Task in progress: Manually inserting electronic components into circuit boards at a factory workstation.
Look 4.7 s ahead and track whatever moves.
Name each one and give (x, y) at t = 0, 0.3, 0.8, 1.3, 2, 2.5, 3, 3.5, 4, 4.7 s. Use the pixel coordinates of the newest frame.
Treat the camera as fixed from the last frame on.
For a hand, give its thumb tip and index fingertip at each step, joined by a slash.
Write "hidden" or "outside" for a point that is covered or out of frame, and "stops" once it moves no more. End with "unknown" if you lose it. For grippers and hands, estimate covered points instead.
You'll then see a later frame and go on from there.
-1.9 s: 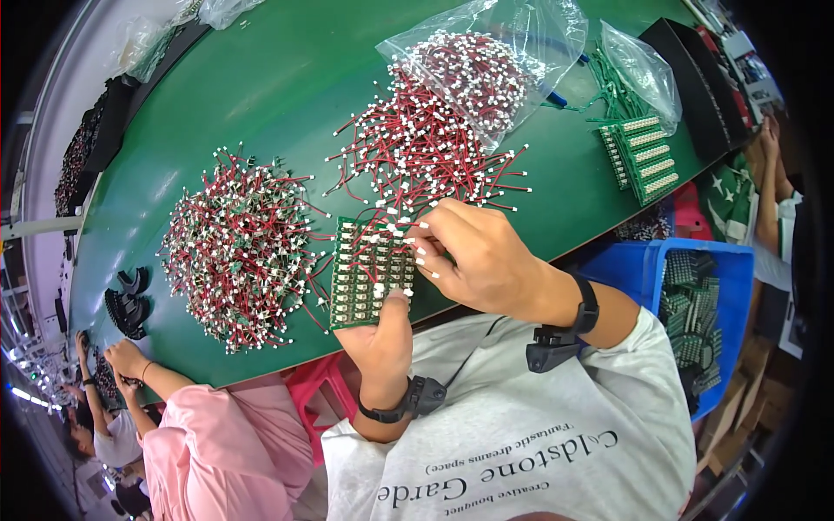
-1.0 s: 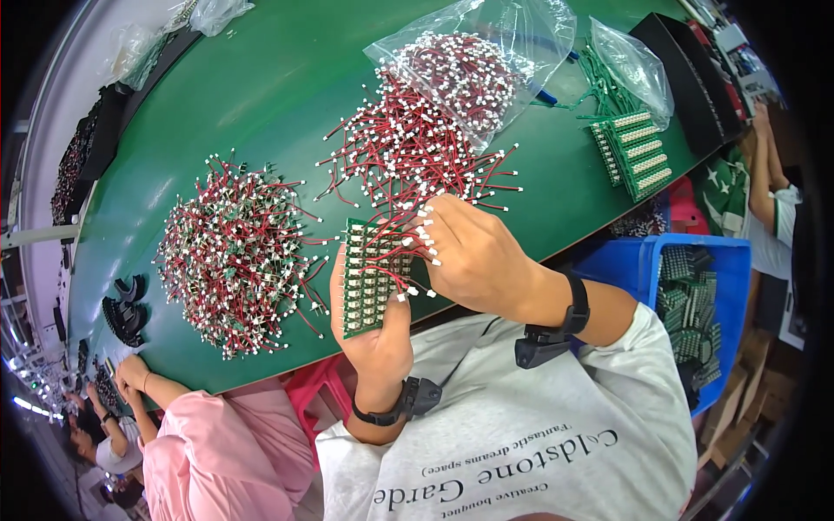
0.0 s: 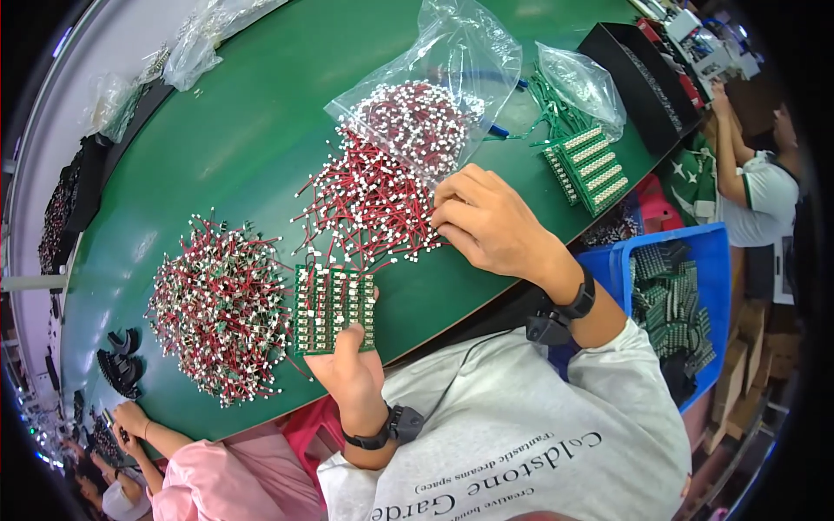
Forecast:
green circuit board panel: (335, 310) (347, 308) (342, 312) (343, 303) (356, 298) (366, 297) (366, 304) (328, 315) (327, 315) (341, 304)
red wire with white connectors: hidden hidden (433, 234) (413, 242) (393, 277) (395, 287) (397, 285) hidden hidden hidden
red wire with white connectors: hidden hidden hidden hidden hidden hidden hidden hidden (445, 187) (423, 199)
left hand: (357, 327)/(320, 280) (368, 325)/(333, 279) (365, 325)/(333, 281) (366, 321)/(329, 274) (387, 315)/(349, 279) (389, 316)/(346, 270) (385, 324)/(341, 278) (351, 325)/(313, 295) (353, 326)/(313, 292) (362, 322)/(328, 282)
right hand: (448, 227)/(448, 222) (448, 227)/(448, 221) (445, 234)/(443, 226) (422, 249)/(423, 241) (394, 283)/(399, 272) (399, 286)/(399, 271) (403, 289)/(394, 269) (443, 211)/(442, 205) (455, 186)/(451, 181) (436, 196)/(428, 192)

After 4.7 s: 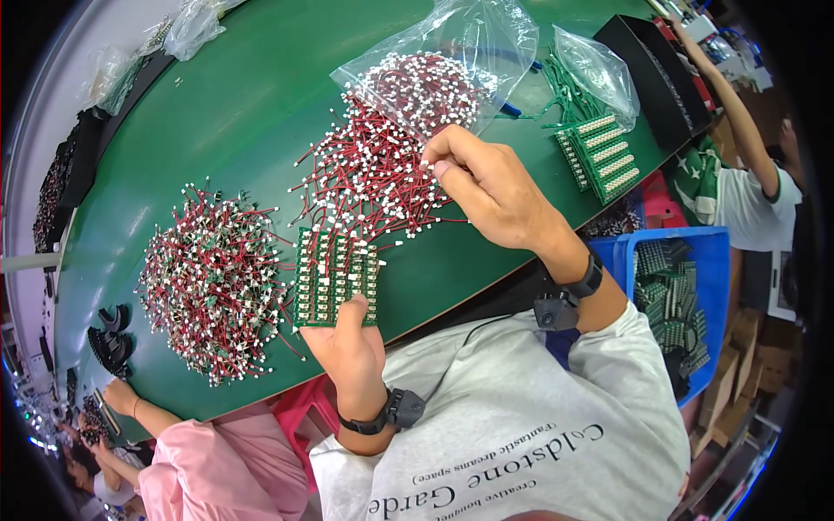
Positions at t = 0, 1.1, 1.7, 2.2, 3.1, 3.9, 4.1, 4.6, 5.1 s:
green circuit board panel: (336, 279) (339, 271) (348, 275) (347, 277) (312, 258) (300, 281) (304, 283) (305, 286) (316, 281)
red wire with white connectors: (429, 169) (374, 258) (378, 260) (384, 259) hidden hidden hidden hidden hidden
red wire with white connectors: hidden hidden hidden hidden (390, 233) (355, 244) (359, 237) (367, 244) (371, 239)
left hand: (357, 299)/(322, 255) (370, 290)/(323, 249) (376, 297)/(324, 248) (372, 297)/(318, 247) (340, 275)/(288, 236) (327, 302)/(276, 254) (333, 305)/(281, 251) (331, 310)/(286, 259) (347, 308)/(291, 257)
right hand: (442, 167)/(434, 162) (378, 263)/(378, 251) (384, 267)/(374, 251) (393, 261)/(384, 251) (396, 220)/(392, 221) (365, 244)/(360, 235) (364, 244)/(365, 235) (370, 244)/(368, 236) (375, 250)/(372, 236)

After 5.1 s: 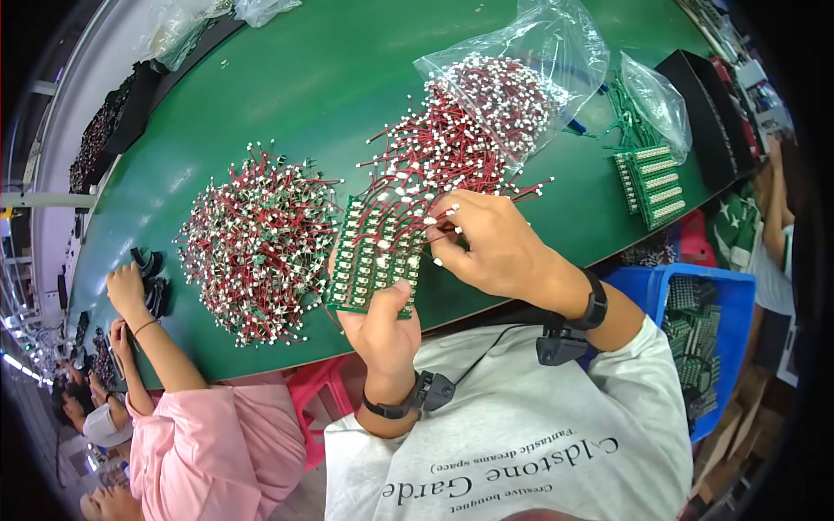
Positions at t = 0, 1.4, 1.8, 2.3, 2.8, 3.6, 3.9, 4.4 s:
green circuit board panel: (377, 258) (354, 260) (350, 263) (360, 257) (369, 260) (396, 247) (369, 242) (357, 241)
red wire with white connectors: hidden (435, 215) (444, 223) (417, 272) (423, 242) (446, 236) hidden hidden
left hand: (403, 288)/(355, 230) (370, 281)/(336, 231) (364, 284)/(331, 232) (382, 281)/(353, 235) (393, 284)/(357, 240) (419, 275)/(375, 216) (393, 266)/(345, 213) (378, 270)/(335, 220)
right hand: (437, 237)/(437, 224) (449, 214)/(436, 206) (455, 225)/(442, 223) (428, 269)/(425, 262) (426, 241)/(426, 232) (449, 242)/(443, 235) (449, 217)/(444, 199) (455, 185)/(456, 182)

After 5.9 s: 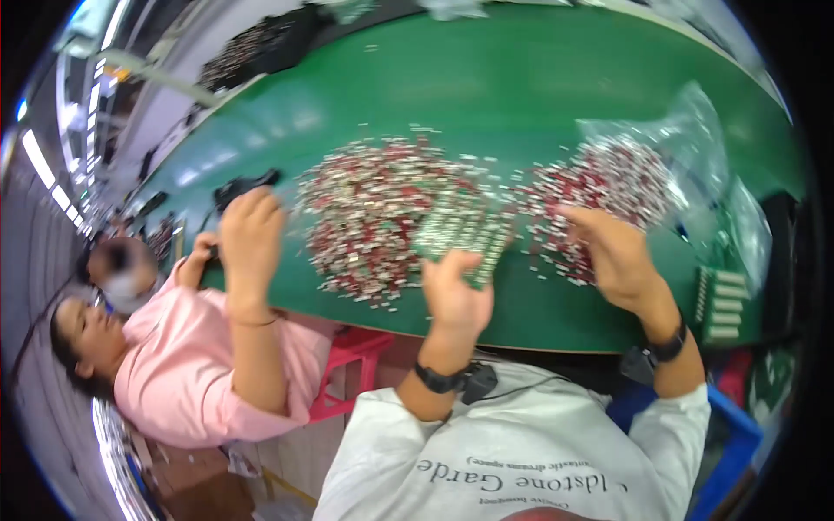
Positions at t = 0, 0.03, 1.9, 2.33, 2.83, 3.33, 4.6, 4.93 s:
green circuit board panel: (463, 234) (467, 237) (515, 249) (520, 254) (513, 265) (450, 249) (513, 254) (516, 253)
red wire with white connectors: (560, 212) (557, 218) (556, 254) (553, 253) (552, 267) hidden hidden hidden
red wire with white connectors: hidden hidden hidden hidden hidden (538, 252) (554, 256) (557, 256)
left hand: (482, 251)/(470, 216) (476, 251)/(468, 212) (533, 273)/(505, 221) (534, 276)/(504, 220) (527, 285)/(502, 231) (467, 271)/(442, 219) (536, 285)/(522, 239) (537, 287)/(514, 231)
right hand: (607, 233)/(584, 206) (594, 241)/(571, 215) (556, 265)/(561, 261) (552, 265)/(554, 260) (556, 270)/(549, 257) (551, 269)/(545, 261) (553, 262)/(558, 255) (554, 267)/(556, 258)

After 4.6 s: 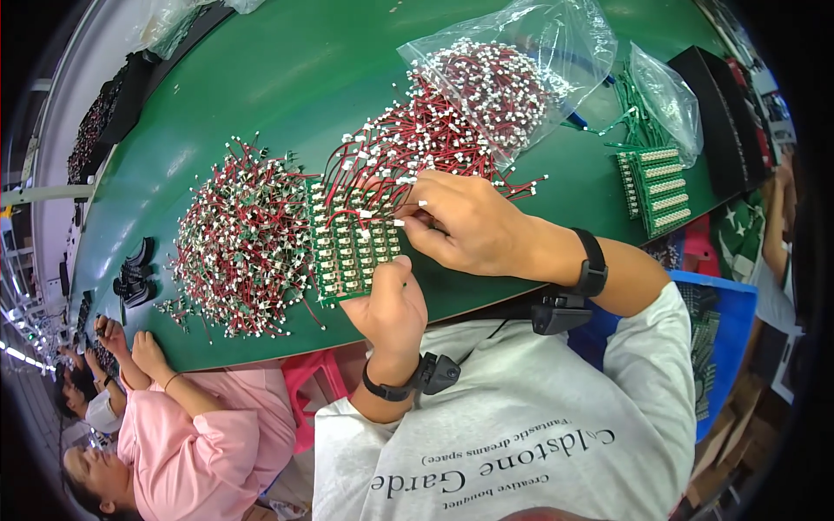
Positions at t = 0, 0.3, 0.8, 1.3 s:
green circuit board panel: (356, 241) (367, 233) (365, 233) (329, 236)
left hand: (400, 260)/(357, 220) (408, 259)/(354, 209) (405, 251)/(349, 206) (365, 260)/(323, 206)
right hand: (411, 225)/(411, 214) (416, 227)/(412, 218) (429, 217)/(418, 210) (411, 217)/(408, 208)

